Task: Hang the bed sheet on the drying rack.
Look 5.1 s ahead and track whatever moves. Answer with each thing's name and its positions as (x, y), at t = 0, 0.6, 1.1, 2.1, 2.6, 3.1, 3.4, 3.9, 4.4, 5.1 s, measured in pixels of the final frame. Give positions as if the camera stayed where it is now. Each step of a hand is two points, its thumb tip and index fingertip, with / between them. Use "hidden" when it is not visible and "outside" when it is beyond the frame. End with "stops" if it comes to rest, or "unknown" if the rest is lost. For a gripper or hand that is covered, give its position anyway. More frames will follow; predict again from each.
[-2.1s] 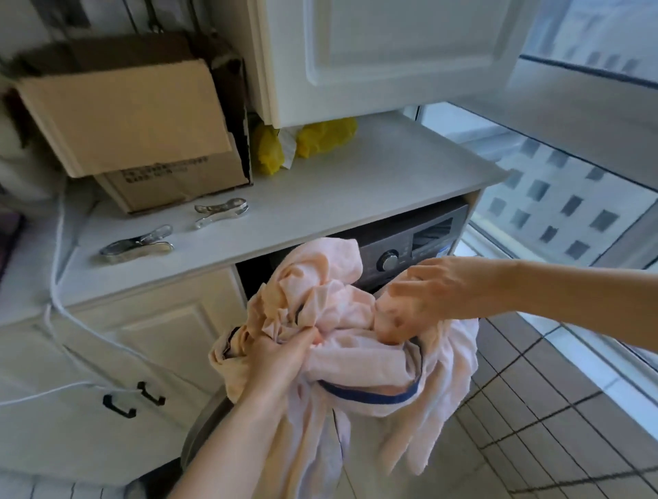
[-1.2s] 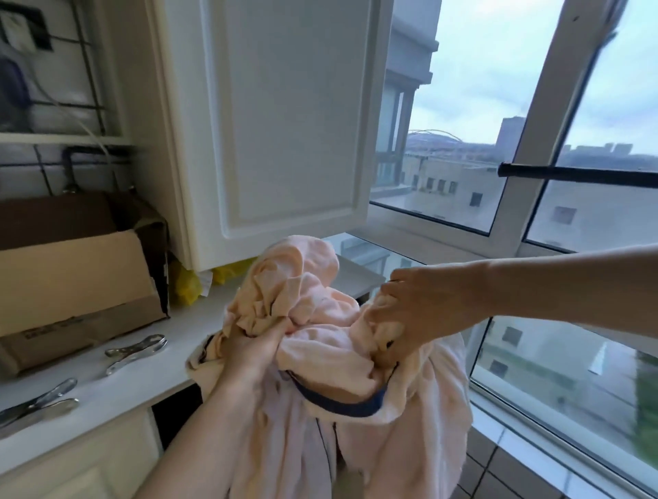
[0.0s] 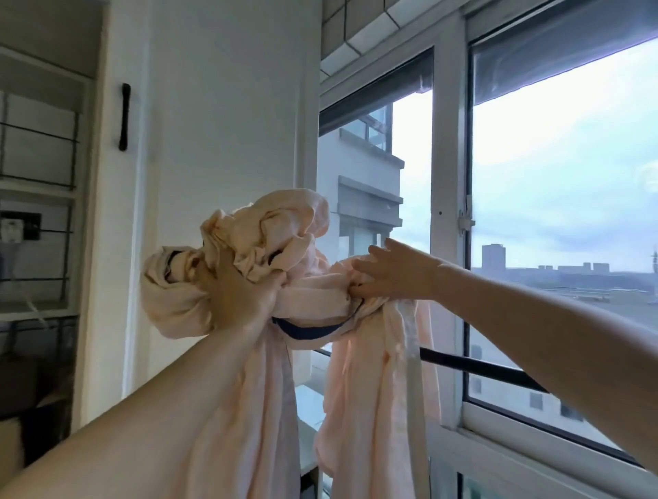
peach bed sheet with navy trim: (293, 324) (276, 334) (315, 330) (438, 377) (430, 417) (420, 403) (439, 422) outside outside outside
left hand: (278, 270)/(223, 238) (256, 288)/(197, 267) (307, 275)/(253, 252) (415, 297)/(356, 249) (427, 328)/(349, 280) (425, 355)/(385, 326) (409, 368)/(386, 374) (449, 430)/(430, 395) outside/(430, 450) outside/(365, 495)
right hand: (394, 294)/(364, 290) (344, 309)/(333, 300) (411, 297)/(380, 286) (539, 366)/(504, 328) (447, 414)/(432, 311) (503, 342)/(499, 314) (577, 377)/(549, 357) (485, 415)/(464, 319) (457, 390)/(467, 391) (491, 427)/(471, 369)

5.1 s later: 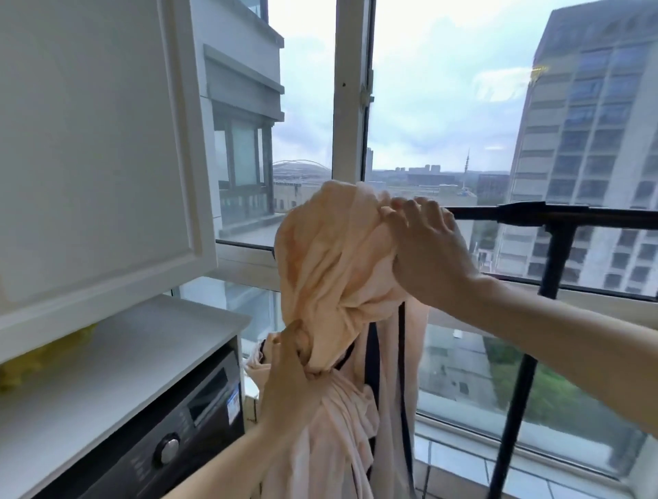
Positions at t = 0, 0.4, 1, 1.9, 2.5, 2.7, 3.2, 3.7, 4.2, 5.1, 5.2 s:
peach bed sheet with navy trim: (339, 329) (343, 349) (352, 349) (351, 320) (412, 305) (415, 309) (398, 298) (378, 290) (379, 275) (418, 288) (416, 292)
left hand: (330, 370)/(303, 321) (325, 395)/(293, 339) (332, 354)/(334, 315) (319, 225)/(317, 187) (356, 181)/(362, 177) (357, 188)/(360, 186) (329, 182)/(332, 160) (313, 185)/(317, 161) (313, 185)/(309, 148) (377, 197)/(377, 202) (373, 198)/(373, 201)
right hand: (401, 245)/(388, 207) (378, 303)/(422, 267) (368, 330)/(383, 293) (383, 234)/(404, 208) (508, 172)/(518, 175) (491, 190)/(502, 191) (354, 200)/(366, 207) (351, 194)/(347, 202) (349, 181)/(347, 191) (435, 189)/(444, 201) (430, 191)/(438, 205)

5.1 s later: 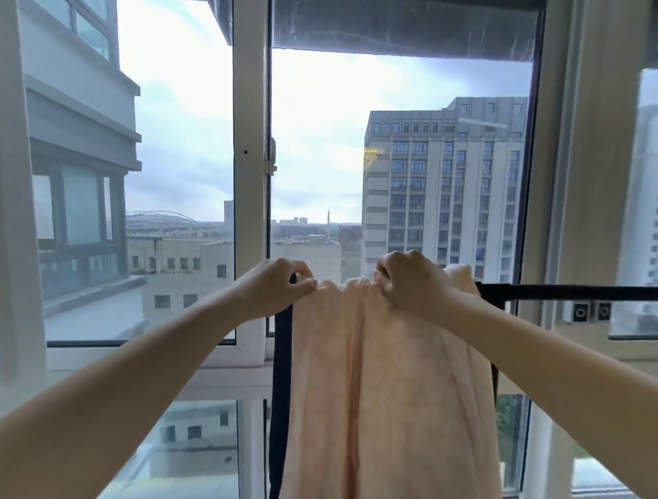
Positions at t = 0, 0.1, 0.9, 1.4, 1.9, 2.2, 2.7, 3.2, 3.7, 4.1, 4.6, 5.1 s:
peach bed sheet with navy trim: (380, 386) (382, 394) (374, 420) (342, 418) (345, 420) (328, 427) (329, 453) (352, 453) (347, 439) (353, 447) (354, 450) (355, 456)
left hand: (318, 282)/(314, 285) (313, 283)/(310, 286) (268, 316)/(291, 324) (273, 326)/(270, 320) (279, 316)/(291, 323) (255, 306)/(272, 306) (242, 377)/(238, 365) (202, 473)/(196, 483) (200, 488)/(194, 483) outside outside outside
right hand: (377, 271)/(389, 283) (376, 275)/(389, 291) (293, 314)/(305, 318) (301, 300)/(298, 303) (311, 328)/(313, 333) (306, 325)/(315, 317) (316, 390)/(304, 365) (270, 472)/(270, 452) (275, 491)/(286, 477) outside (286, 495)/(312, 466) outside

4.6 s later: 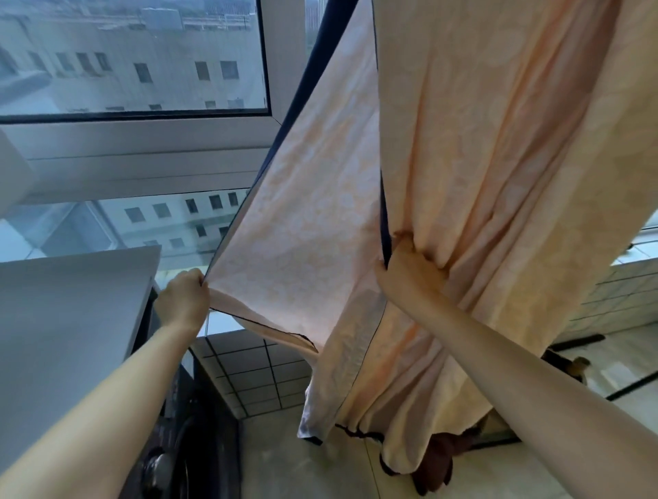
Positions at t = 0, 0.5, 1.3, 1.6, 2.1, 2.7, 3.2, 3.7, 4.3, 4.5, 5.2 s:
peach bed sheet with navy trim: (452, 211) (453, 216) (456, 219) (474, 215) (471, 217) (484, 216) (503, 211) (529, 172) (522, 138) (543, 126) (560, 130)
left hand: (198, 283)/(199, 293) (197, 290)/(205, 300) (302, 314)/(310, 319) (323, 297)/(330, 297) (337, 289)/(337, 287) (334, 276)/(311, 296) (355, 220)/(336, 189) (339, 157)/(330, 178) (342, 52)/(332, 75) (376, 14)/(359, 49) outside
right hand: (382, 255)/(401, 231) (377, 266)/(379, 270) (353, 310)/(354, 320) (362, 342)/(365, 343) (352, 354)/(360, 373) (346, 254)/(383, 229) (380, 166)/(419, 132) (396, 48)/outside outside outside outside

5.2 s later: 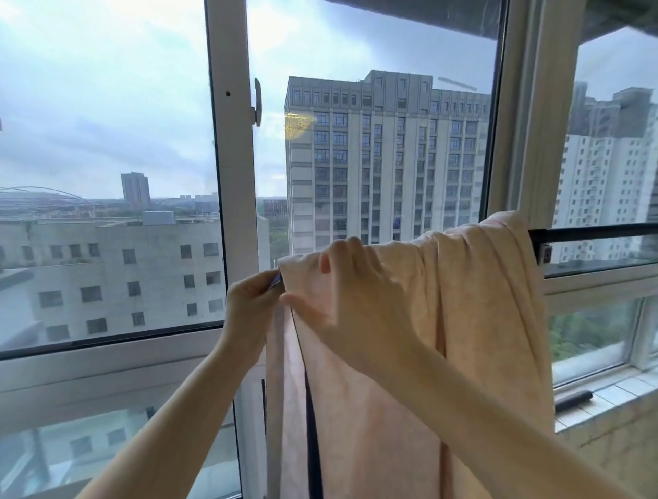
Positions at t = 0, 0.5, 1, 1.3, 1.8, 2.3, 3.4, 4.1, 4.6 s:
peach bed sheet with navy trim: (416, 370) (407, 364) (420, 387) (422, 418) (414, 424) (411, 412) (400, 397) (404, 414) (414, 387)
left hand: (292, 282)/(301, 280) (280, 264)/(286, 260) (301, 285)/(311, 291) (306, 363)/(308, 369) (253, 392)/(252, 413) (277, 439)/(268, 466) (265, 492)/outside (265, 428)/(283, 423) (272, 298)/(278, 296)
right hand: (287, 287)/(322, 268) (354, 225)/(347, 241) (341, 288)/(355, 293) (321, 331)/(332, 355) (321, 365)/(341, 344) (324, 427)/(328, 450) outside outside/(278, 476) (325, 337)/(324, 321)

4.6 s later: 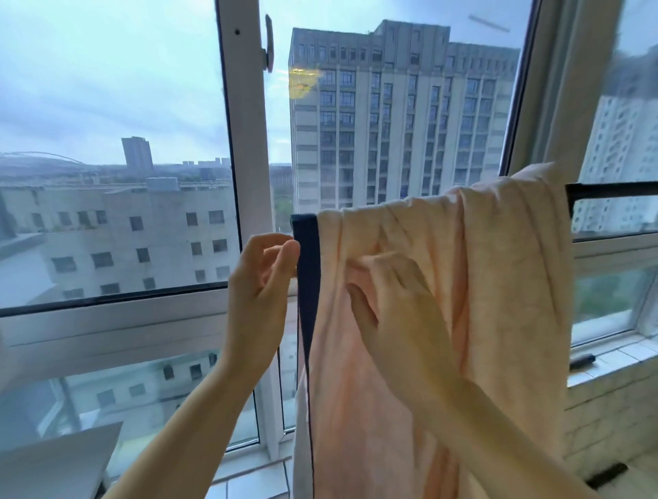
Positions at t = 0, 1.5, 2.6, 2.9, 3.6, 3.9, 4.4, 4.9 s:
peach bed sheet with navy trim: (442, 334) (484, 280) (493, 270) (487, 274) (494, 261) (498, 250) (486, 251) (491, 268)
left hand: (297, 246)/(301, 246) (404, 203)/(391, 209) (417, 201)/(415, 201) (401, 204)/(407, 208) (404, 198)/(411, 195) (479, 189)/(459, 196) (403, 197)/(406, 198) (478, 196)/(461, 201)
right hand: (351, 287)/(349, 271) (458, 197)/(441, 202) (464, 190)/(439, 183) (437, 192)/(450, 195) (507, 169)/(511, 179) (505, 169)/(512, 179) (515, 190)/(535, 185) (552, 184)/(563, 171)

